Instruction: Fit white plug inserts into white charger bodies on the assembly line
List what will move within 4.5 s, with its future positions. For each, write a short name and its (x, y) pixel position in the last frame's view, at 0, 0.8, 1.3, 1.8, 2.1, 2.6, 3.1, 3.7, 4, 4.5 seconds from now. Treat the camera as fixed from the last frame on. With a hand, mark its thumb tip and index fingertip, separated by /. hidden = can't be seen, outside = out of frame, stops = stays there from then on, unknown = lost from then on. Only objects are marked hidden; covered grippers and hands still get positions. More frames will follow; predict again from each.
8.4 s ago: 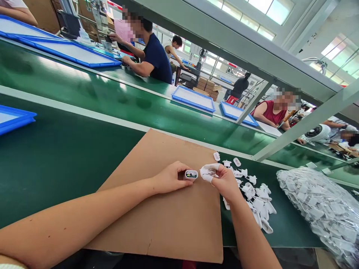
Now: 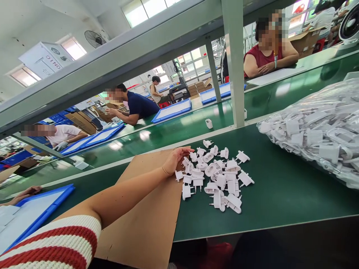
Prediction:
white charger body: (209, 123) (209, 123) (209, 123) (176, 131) (144, 166) (128, 181) (124, 181) (115, 183) (110, 183) (104, 184)
white plug insert: hidden hidden hidden hidden hidden (152, 142) (99, 194) (57, 188) (65, 186) (58, 186)
left hand: (181, 146)/(192, 151) (179, 145)/(191, 150) (183, 131)/(184, 129) (183, 135)/(184, 131) (157, 167)/(160, 164) (140, 185)/(144, 179) (138, 185)/(144, 180) (137, 185)/(140, 184) stops

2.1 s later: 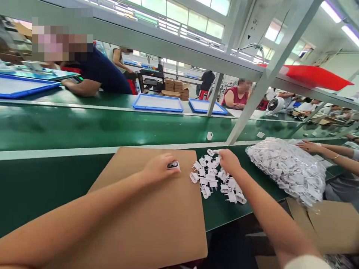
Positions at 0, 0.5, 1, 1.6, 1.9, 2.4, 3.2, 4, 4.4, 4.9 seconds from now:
white charger body: (173, 166) (168, 178) (167, 178) (158, 179) (154, 180) (145, 182) (139, 147) (25, 142) stops
white plug insert: hidden (180, 149) (123, 196) (15, 199) (40, 193) (30, 193) (125, 146) (18, 137) stops
white charger body: (210, 136) (210, 136) (210, 136) (210, 136) (210, 136) (210, 136) (210, 136) (157, 135) (164, 183) (163, 185)
white plug insert: hidden hidden hidden hidden hidden hidden hidden (190, 165) (181, 175) (174, 175)
left hand: (180, 169)/(177, 165) (163, 185)/(160, 179) (159, 185)/(161, 181) (158, 185)/(157, 184) (158, 185)/(154, 186) (159, 185)/(155, 185) (150, 152)/(148, 150) (159, 136)/(158, 136) (166, 190)/(168, 179) (165, 190)/(166, 187)
right hand: (223, 160)/(217, 158) (204, 149)/(200, 146) (183, 187)/(179, 191) (171, 178)/(160, 179) (166, 178)/(158, 182) (168, 177)/(161, 181) (195, 170)/(191, 162) (186, 161)/(188, 160) (173, 175)/(175, 171) (172, 175)/(173, 170)

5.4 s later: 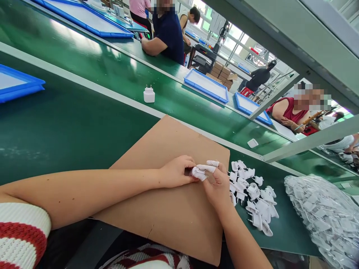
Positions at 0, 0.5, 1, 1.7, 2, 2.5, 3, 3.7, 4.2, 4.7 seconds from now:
white charger body: (195, 173) (215, 171) (217, 174) (214, 174) (218, 178) (247, 168) (208, 113) (192, 110) stops
white plug insert: (199, 172) (215, 167) (222, 172) (220, 176) (223, 178) (246, 159) (213, 109) (195, 104) stops
white charger body: (252, 143) (252, 143) (252, 143) (252, 143) (252, 143) (252, 143) (252, 143) (230, 130) (218, 176) (210, 172)
white plug insert: hidden hidden hidden hidden hidden (229, 177) (222, 172) (225, 170) (215, 168) (207, 167)
left hand: (200, 179)/(197, 177) (203, 168)/(198, 164) (209, 178)/(206, 174) (210, 182)/(207, 180) (214, 184)/(209, 182) (209, 154)/(205, 151) (194, 117)/(191, 108) (212, 132)/(213, 128) (209, 179)/(205, 171) (209, 177)/(203, 173)

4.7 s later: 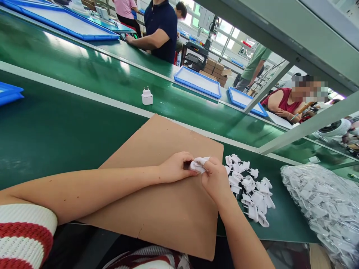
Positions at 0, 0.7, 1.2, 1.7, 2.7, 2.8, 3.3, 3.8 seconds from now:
white charger body: (195, 167) (226, 126) hidden hidden hidden hidden hidden hidden
white plug insert: (198, 163) (198, 115) hidden hidden hidden hidden hidden hidden
clear bag of white plug inserts: (324, 208) (324, 208) (324, 208) (340, 209) (338, 208) (340, 209) (339, 208) (346, 213)
left hand: (200, 173)/(195, 169) (198, 121)/(192, 119) unknown
right hand: (208, 172)/(196, 168) (212, 166)/(210, 149) (308, 219)/(304, 212) (315, 223)/(307, 220) (313, 230)/(309, 222) (308, 224)/(306, 217) (317, 227)/(309, 224) (348, 260)/(341, 256)

